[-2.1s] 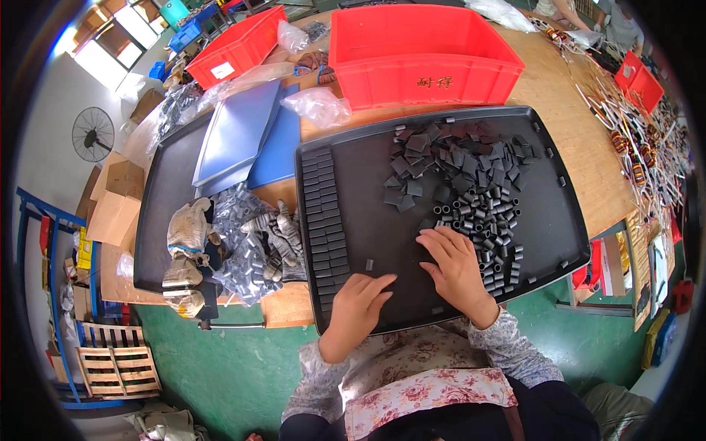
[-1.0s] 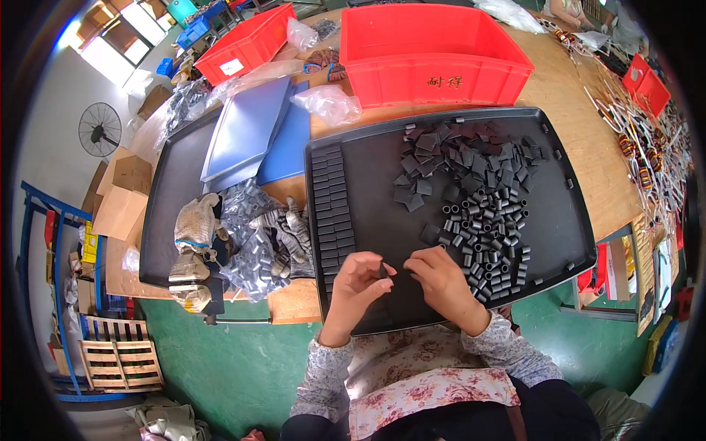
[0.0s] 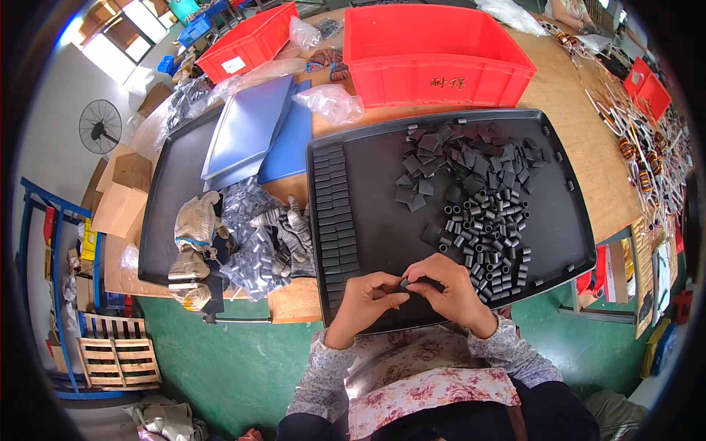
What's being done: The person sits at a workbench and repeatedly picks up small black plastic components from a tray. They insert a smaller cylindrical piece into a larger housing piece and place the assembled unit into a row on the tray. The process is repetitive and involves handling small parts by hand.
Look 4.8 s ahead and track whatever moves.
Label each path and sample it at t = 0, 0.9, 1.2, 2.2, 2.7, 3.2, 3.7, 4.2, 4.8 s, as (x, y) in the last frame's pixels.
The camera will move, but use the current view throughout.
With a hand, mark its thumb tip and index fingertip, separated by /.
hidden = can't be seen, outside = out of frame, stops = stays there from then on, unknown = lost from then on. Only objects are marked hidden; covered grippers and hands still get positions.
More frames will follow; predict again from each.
left hand: (403, 297)/(403, 286) (393, 302)/(393, 291) (396, 299)/(395, 282) (421, 292)/(414, 284) (422, 287)/(414, 284) (418, 293)/(417, 283) (413, 283)/(412, 274) (385, 284)/(384, 273) (421, 262)/(424, 254)
right hand: (413, 286)/(412, 278) (440, 282)/(436, 261) (434, 281)/(429, 263) (440, 268)/(434, 258) (433, 272)/(431, 261) (426, 280)/(431, 275) (420, 282)/(417, 270) (419, 258)/(415, 244) (434, 273)/(438, 250)

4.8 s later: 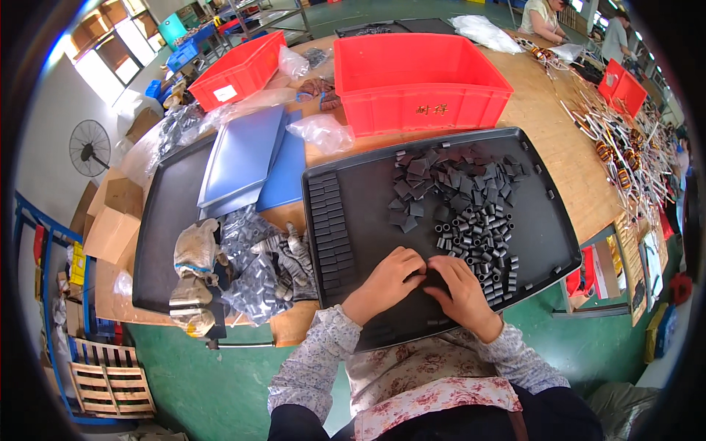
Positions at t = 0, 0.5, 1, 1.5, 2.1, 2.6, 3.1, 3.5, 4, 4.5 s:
black plastic sleeve: hidden (415, 271) (420, 283) (412, 277) (394, 274) hidden hidden hidden hidden hidden
small gray cylinder: hidden hidden hidden hidden hidden hidden hidden (424, 259) (407, 272) hidden
left hand: (417, 278)/(419, 270) (423, 275)/(416, 268) (416, 288)/(424, 280) (413, 285)/(422, 274) (390, 281)/(398, 270) (382, 302)/(386, 290) (396, 265)/(392, 266) (409, 281)/(407, 274) (405, 280)/(405, 271) (382, 293)/(377, 284)
right hand: (430, 288)/(433, 265) (438, 333)/(433, 326) (432, 285)/(437, 277) (421, 281)/(423, 274) (411, 240)/(411, 225) (414, 229)/(411, 218) (438, 262)/(432, 247) (424, 260)/(429, 255) (415, 275)/(415, 266) (422, 251)/(415, 237)

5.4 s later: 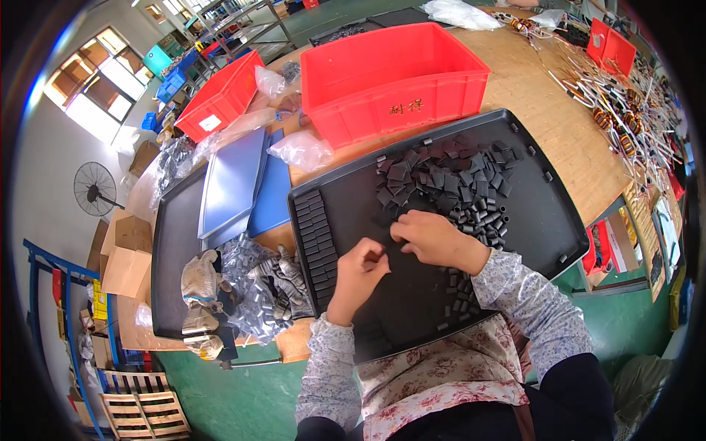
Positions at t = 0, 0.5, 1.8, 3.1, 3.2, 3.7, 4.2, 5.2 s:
black plastic sleeve: (383, 251) (385, 262) (361, 289) hidden hidden hidden hidden hidden
small gray cylinder: hidden hidden hidden (401, 252) (396, 245) (384, 263) hidden hidden
left hand: (383, 256)/(382, 258) (388, 267)/(384, 261) (375, 281)/(367, 285) (387, 281)/(385, 269) (387, 279)/(384, 265) (388, 274)/(386, 261) (382, 271)/(382, 264) (364, 287)/(362, 279)
right hand: (409, 248)/(404, 240) (388, 249)/(387, 241) (400, 250)/(387, 238) (408, 256)/(403, 247) (401, 250)/(395, 242) (386, 258)/(379, 251) (388, 268)/(378, 259) (403, 262)/(397, 251)

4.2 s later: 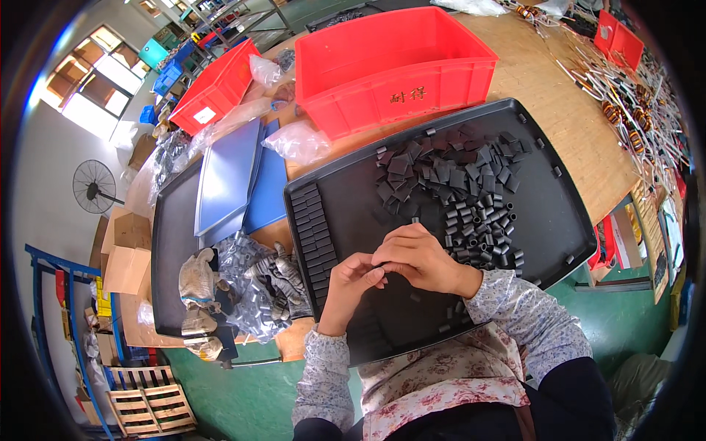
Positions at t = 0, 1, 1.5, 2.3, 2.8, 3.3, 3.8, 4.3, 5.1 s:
black plastic sleeve: hidden hidden hidden (374, 240) (390, 254) (389, 251) (354, 270) hidden hidden
black plastic sleeve: hidden hidden hidden hidden hidden hidden hidden (365, 251) (389, 261)
left hand: (381, 270)/(382, 262) (364, 286)/(361, 278) (364, 287)/(359, 279) (377, 246)/(372, 243) (395, 260)/(392, 250) (390, 256)/(390, 247) (370, 260)/(363, 263) (367, 253)/(364, 253) (393, 269)/(390, 255)
right hand: (387, 267)/(377, 259) (403, 260)/(397, 249) (424, 231)/(416, 219) (412, 244)/(407, 232) (397, 247)/(397, 237) (397, 249)/(388, 233) (401, 251)/(390, 234) (406, 242)/(412, 226) (394, 249)/(394, 246)

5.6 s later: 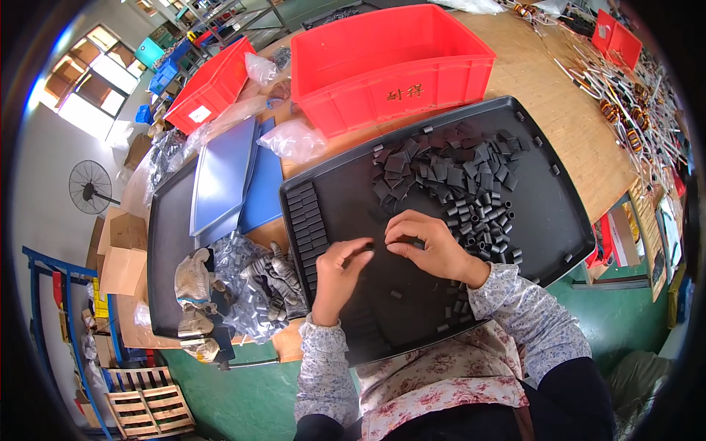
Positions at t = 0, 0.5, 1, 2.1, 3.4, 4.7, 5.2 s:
black plastic sleeve: (368, 247) (349, 269) hidden hidden hidden hidden hidden
left hand: (371, 256)/(371, 243) (363, 262)/(359, 259) (359, 264)/(359, 260) (383, 261)/(377, 258) (386, 265)/(385, 257) (354, 271)/(351, 256) (386, 244)/(382, 241)
right hand: (392, 253)/(389, 244) (405, 300)/(396, 289) (418, 262)/(412, 246) (393, 263)/(396, 252) (393, 264)/(384, 254) (402, 227)/(400, 224) (429, 211)/(437, 203)

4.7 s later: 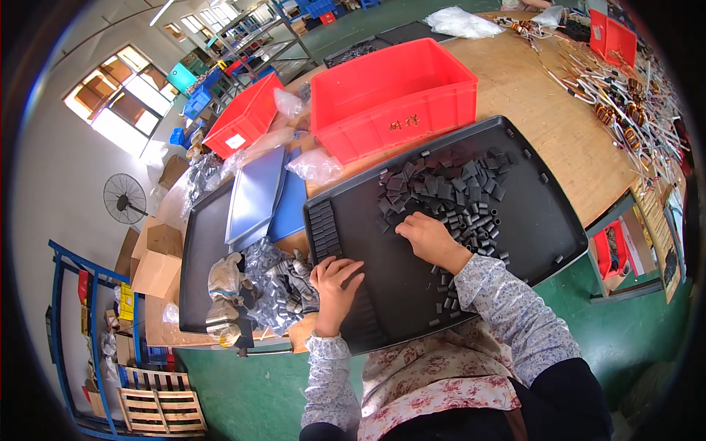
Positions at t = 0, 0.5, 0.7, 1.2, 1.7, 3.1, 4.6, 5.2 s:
black plastic sleeve: hidden hidden hidden hidden hidden hidden (389, 256) (381, 242)
left hand: (363, 275)/(360, 261) (390, 252)/(386, 249) (387, 249)/(382, 252) (398, 257)/(394, 251) (392, 256)/(391, 247) (363, 248)/(359, 243) (399, 261)/(397, 255) (376, 247)/(380, 238)
right hand: (404, 238)/(403, 235) (427, 223)/(433, 215) (437, 235)/(437, 226) (441, 240)/(433, 228) (392, 239)/(391, 236) (419, 253)/(418, 242) (394, 251)/(389, 243) (392, 245)/(382, 228)

